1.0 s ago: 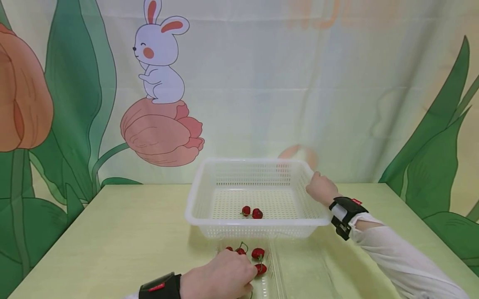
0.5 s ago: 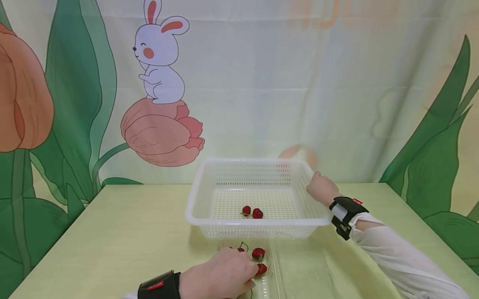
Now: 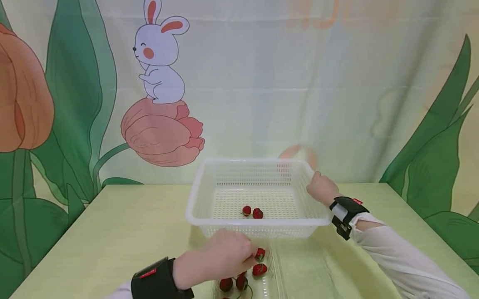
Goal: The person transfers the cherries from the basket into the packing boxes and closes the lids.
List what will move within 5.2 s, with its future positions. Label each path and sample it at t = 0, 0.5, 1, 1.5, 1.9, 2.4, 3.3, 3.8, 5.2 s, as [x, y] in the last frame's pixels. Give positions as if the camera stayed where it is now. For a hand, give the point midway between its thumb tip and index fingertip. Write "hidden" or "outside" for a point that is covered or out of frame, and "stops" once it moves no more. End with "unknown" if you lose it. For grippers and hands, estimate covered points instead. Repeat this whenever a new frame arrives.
left hand: [242, 248] [242, 220] [245, 186] [244, 168] [237, 159] [234, 156] [236, 159] [240, 166] [239, 210]

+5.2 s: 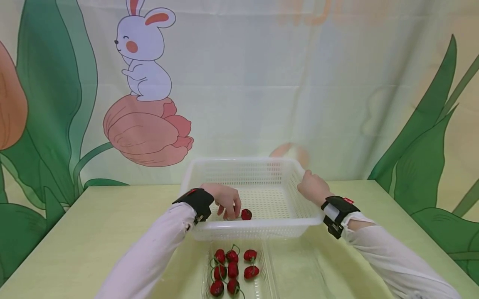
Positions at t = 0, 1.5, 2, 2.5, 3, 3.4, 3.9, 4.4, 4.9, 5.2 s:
pair of red cherries: [243, 214] [237, 213] [238, 205] [236, 197] [239, 179] [237, 170] [234, 169] [234, 169] [235, 177] [236, 184]
left hand: [230, 211] [220, 205] [221, 197] [221, 188] [224, 175] [220, 168] [216, 167] [215, 168] [215, 175] [216, 182]

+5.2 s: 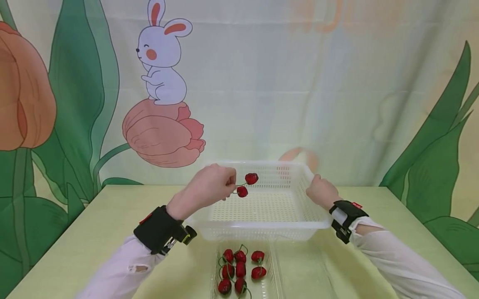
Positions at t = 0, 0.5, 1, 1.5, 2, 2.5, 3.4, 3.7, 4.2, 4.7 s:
pair of red cherries: [246, 185] [248, 208] [255, 213] [259, 228] [260, 241] [266, 269] [268, 292] [268, 296] [260, 298] [260, 298]
left hand: [227, 183] [233, 202] [237, 211] [241, 224] [243, 237] [250, 258] [251, 279] [253, 283] [254, 263] [230, 213]

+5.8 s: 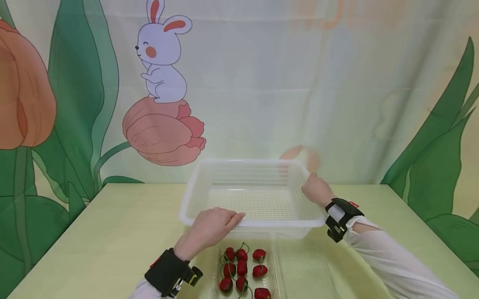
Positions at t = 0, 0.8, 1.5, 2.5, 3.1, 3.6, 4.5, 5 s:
white plastic basket: [252, 198] [233, 199] [230, 199] [194, 200] [183, 203] [160, 203] [143, 201] [135, 200]
left hand: [230, 214] [230, 222] [226, 222] [232, 226] [221, 227] [200, 226] [176, 222] [170, 222]

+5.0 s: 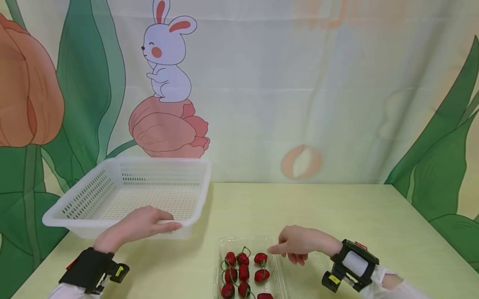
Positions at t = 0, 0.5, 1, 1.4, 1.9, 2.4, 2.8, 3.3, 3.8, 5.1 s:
clear plastic clamshell box: [271, 270] [271, 270] [271, 270] [271, 270] [267, 268] [264, 263] [264, 252] [262, 238] [261, 234] [264, 234]
left hand: [173, 220] [194, 204] [236, 222] [235, 228] [230, 230] [229, 226] [223, 222] [221, 225] [222, 232] [225, 230]
right hand: [268, 243] [268, 246] [266, 246] [265, 245] [266, 245] [266, 241] [275, 228] [282, 229] [282, 225] [282, 204]

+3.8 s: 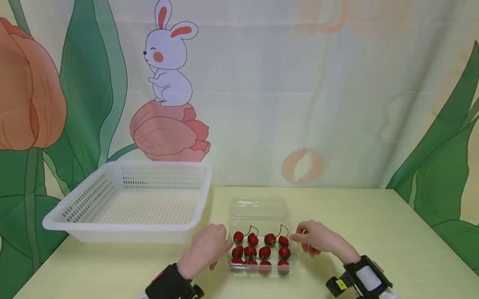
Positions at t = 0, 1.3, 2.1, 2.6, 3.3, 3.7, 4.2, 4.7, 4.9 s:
left hand: [222, 235] [225, 234] [228, 227] [229, 224] [228, 218] [226, 216] [226, 214] [229, 222] [228, 225]
right hand: [282, 229] [282, 208] [288, 197] [287, 200] [286, 204] [285, 209] stops

